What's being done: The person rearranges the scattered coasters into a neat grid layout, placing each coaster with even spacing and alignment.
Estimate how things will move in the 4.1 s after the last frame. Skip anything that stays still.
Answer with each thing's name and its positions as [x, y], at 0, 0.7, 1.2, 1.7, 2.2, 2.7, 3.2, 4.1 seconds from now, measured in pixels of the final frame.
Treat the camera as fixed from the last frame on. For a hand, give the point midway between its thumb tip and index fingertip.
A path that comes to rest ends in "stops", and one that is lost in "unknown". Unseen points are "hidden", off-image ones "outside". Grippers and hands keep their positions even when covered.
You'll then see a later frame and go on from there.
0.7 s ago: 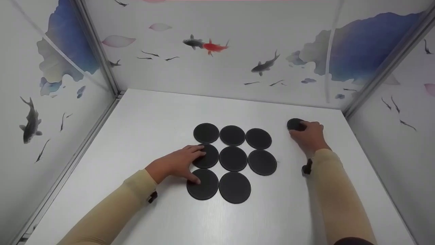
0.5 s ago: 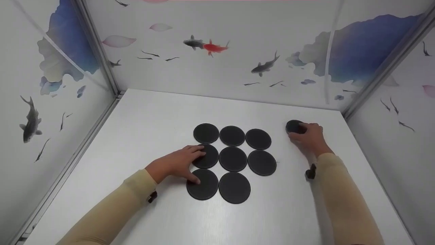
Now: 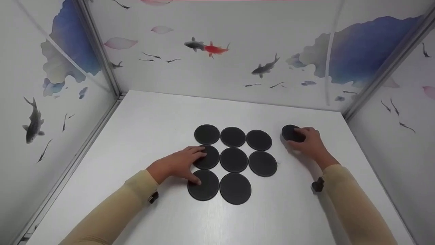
round black coaster: [294, 134] [282, 149] [274, 164] [268, 178] [267, 186] [267, 189] stops
right hand: [294, 136] [282, 152] [273, 167] [269, 183] [268, 189] [268, 193] [269, 195] [269, 197]

